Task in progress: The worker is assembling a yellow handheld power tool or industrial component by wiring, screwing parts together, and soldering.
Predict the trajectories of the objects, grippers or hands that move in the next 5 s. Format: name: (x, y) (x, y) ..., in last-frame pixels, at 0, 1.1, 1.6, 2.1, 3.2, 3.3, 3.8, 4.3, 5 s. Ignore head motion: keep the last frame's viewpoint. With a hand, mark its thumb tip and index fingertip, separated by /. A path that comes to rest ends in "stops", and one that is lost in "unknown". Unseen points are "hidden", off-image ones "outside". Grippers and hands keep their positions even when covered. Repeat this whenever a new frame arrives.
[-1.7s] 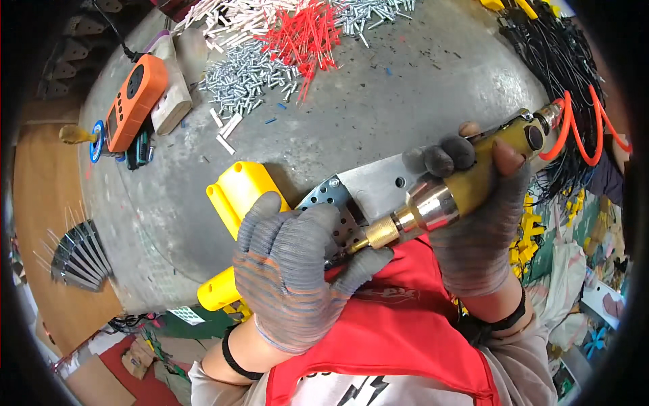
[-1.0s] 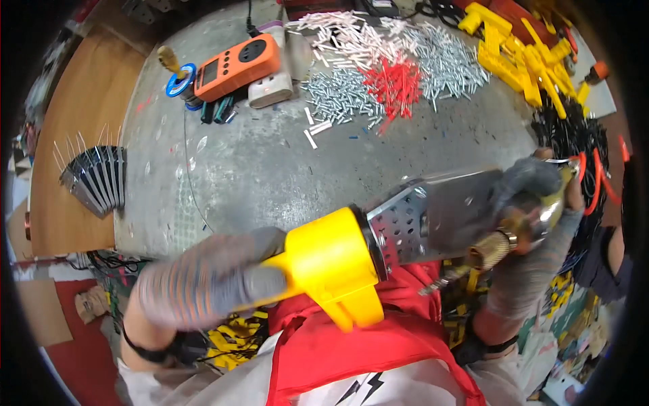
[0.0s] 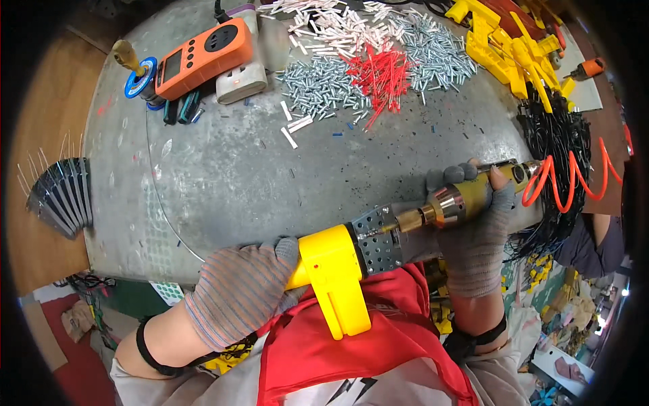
yellow pipe welder with cord: (329, 262) (327, 259) (374, 254) (29, 263) (123, 209) stops
brass pneumatic screwdriver: (469, 198) (473, 216) (515, 177) (544, 143) stops
metal heating plate with perforated guard: hidden hidden hidden hidden (47, 244) (38, 245) (345, 245) (340, 237) (343, 234)
left hand: (299, 289)/(279, 255) (306, 287)/(283, 252) (356, 311)/(363, 281) unknown
right hand: (496, 170)/(473, 162) (504, 185)/(483, 181) (537, 171)/(528, 140) (219, 35)/(239, 38) (329, 1)/outside (390, 3)/outside (492, 8)/(491, 3) outside (523, 20)/(532, 21)

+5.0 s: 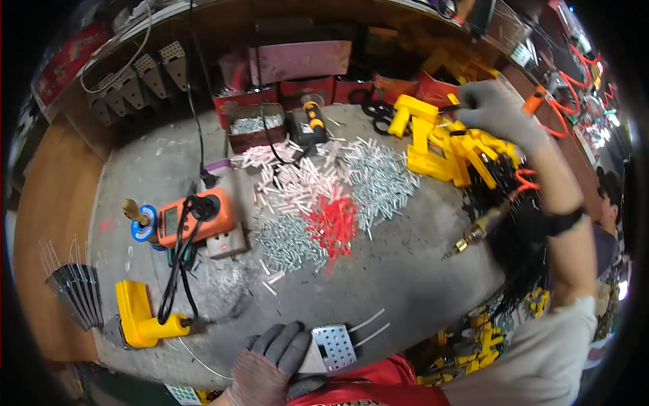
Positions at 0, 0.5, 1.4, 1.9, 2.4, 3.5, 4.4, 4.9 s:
metal heating plate with perforated guard: (318, 350) (321, 352) (355, 346) (385, 319) (384, 323) (390, 326) (368, 323) (364, 326)
yellow plastic housing half: (434, 165) (434, 165) (434, 165) (445, 153) (273, 384) (316, 366) stops
black plastic spacer ring: hidden (426, 220) (354, 325) (340, 327) (341, 333) hidden (343, 326) (339, 326)
left hand: (319, 379)/(304, 336) (333, 363)/(322, 314) (339, 357)/(351, 339) (352, 332)/(334, 307) outside/(222, 351) (360, 361)/(342, 282) (354, 346)/(352, 303) (347, 349)/(345, 308)
right hand: (463, 115)/(472, 110) (431, 242)/(428, 212) (365, 326)/(364, 312) (457, 171)/(459, 164) (432, 189)/(423, 171) (483, 130)/(484, 134) (358, 326)/(356, 320) (353, 324)/(353, 318)

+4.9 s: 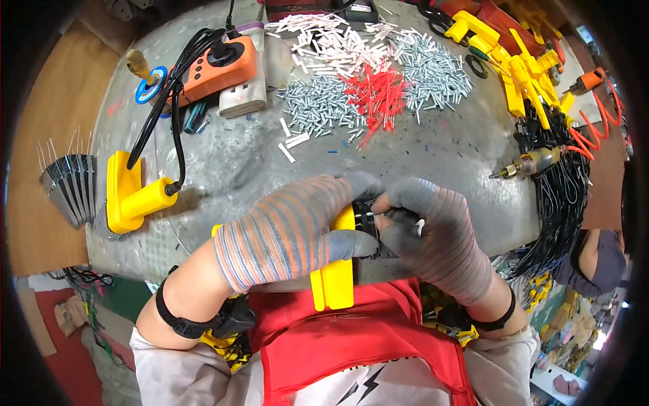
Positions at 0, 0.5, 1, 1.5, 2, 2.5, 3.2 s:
brass pneumatic screwdriver: (535, 160) (535, 160) (535, 160) (538, 164) (533, 201) (486, 212) (482, 206)
metal heating plate with perforated guard: (387, 233) (405, 220) (409, 215) (402, 221) (399, 224) (403, 223) (404, 218)
yellow plastic housing half: (333, 259) (339, 269) (344, 273) (356, 268) (345, 270) stops
black plastic spacer ring: (364, 219) (366, 220) (367, 244) (366, 238) (367, 241) (367, 243) (364, 221)
left hand: (370, 252)/(373, 198) (370, 246)/(373, 220) (379, 229)/(373, 225) (375, 227)/(365, 221) (372, 228)/(365, 223) (378, 229)/(370, 220) (378, 241)/(373, 227)
right hand: (383, 219)/(384, 210) (417, 240)/(423, 232) (390, 266)/(387, 250) (528, 166)/(546, 167) (554, 185)/(532, 158) (508, 188)/(488, 167) (510, 185)/(488, 166)

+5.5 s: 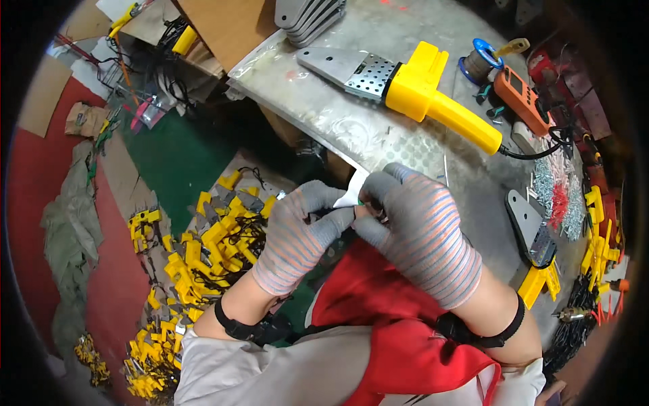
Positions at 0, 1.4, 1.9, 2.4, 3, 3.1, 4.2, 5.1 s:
yellow pipe welder with cord: (414, 91) (396, 124) hidden hidden hidden hidden hidden hidden
black power cord with plug: hidden hidden hidden hidden (563, 342) (565, 338) (563, 323) (576, 296)
sheet of green round stickers: (351, 190) hidden (371, 203) stops
left hand: (355, 216)/(356, 209) (468, 183)/(472, 175) (235, 268)/(239, 262) (467, 259)/(531, 216) (502, 248)/(543, 223) (501, 250)/(543, 226) (498, 317)/(515, 293) (510, 192)/(515, 190)
right hand: (361, 218)/(373, 201) (588, 110)/(582, 100) outside/(390, 385) unknown

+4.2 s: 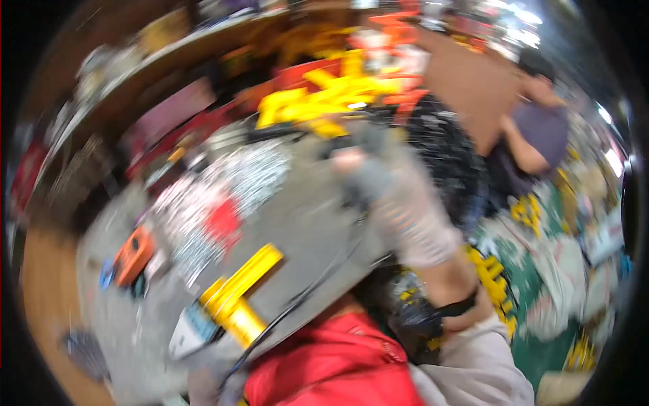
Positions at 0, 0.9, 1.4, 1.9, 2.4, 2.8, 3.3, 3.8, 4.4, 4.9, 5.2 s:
black power cord with plug: (324, 274) (297, 241) (292, 248) (286, 254) (284, 250) (291, 235) (290, 246) (286, 252) (295, 252) stops
white insulating sleeve: hidden hidden (218, 297) (209, 314) (250, 326) (250, 275) (253, 287) (260, 289) (263, 298) (261, 302) (260, 305)
white insulating sleeve: hidden hidden hidden hidden hidden hidden (225, 295) (217, 306) (234, 309) (257, 309) (260, 309)
left hand: (256, 382)/(239, 360) (201, 290)/(201, 282) (220, 309)/(216, 299) (215, 322)/(211, 311) (241, 334)/(239, 323) (205, 274)/(202, 269) (228, 305)/(222, 296) (223, 318)/(213, 301) (229, 325)/(221, 311) (246, 325)/(244, 319) (250, 330)/(249, 321)
right hand: (341, 165)/(333, 143) (258, 286)/(257, 293) (242, 302)/(245, 306) (241, 312)/(249, 316) (238, 343)/(230, 307) (242, 284)/(244, 288) (238, 297)/(245, 296) (245, 301)/(251, 300) (245, 312)/(251, 308) (268, 314)/(270, 307) (273, 314)/(271, 302)

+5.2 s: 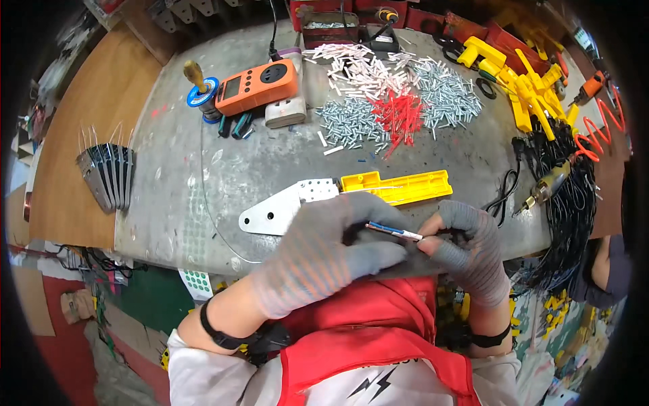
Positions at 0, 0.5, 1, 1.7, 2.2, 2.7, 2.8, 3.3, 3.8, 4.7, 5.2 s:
metal heating plate with perforated guard: (290, 205) (290, 205) (290, 205) (290, 205) (290, 205) (312, 218) (303, 216) stops
black power cord with plug: (499, 201) (497, 207) (507, 203) (506, 195) (518, 182) (517, 177) (515, 172) (514, 179) (519, 186) (484, 195) (479, 185)
black plastic spacer ring: (342, 196) (342, 196) (342, 196) (342, 196) (342, 196) (334, 211) (335, 209) (335, 209) (335, 209) hidden hidden
small red-sleeved indicator light: hidden hidden hidden hidden hidden hidden hidden hidden (397, 140) (366, 203) (384, 211)
left hand: (388, 255)/(389, 242) (377, 250)/(356, 233) (350, 248)/(358, 229) (341, 280)/(322, 228) (203, 243)/(206, 248) (328, 248)/(323, 176) (333, 215)/(341, 162) (359, 112)/(355, 103) (396, 143)/(376, 138) (353, 210)/(352, 201) (369, 214)/(368, 205)
right hand: (419, 249)/(422, 233) (390, 246)/(396, 240) (389, 263)/(396, 254) (370, 258)/(374, 248) (421, 237)/(423, 227) (432, 210)/(421, 221) (435, 212)/(417, 210) (430, 226)/(431, 229) (416, 144)/(412, 143) (396, 235)/(403, 228) (394, 215)/(397, 211)

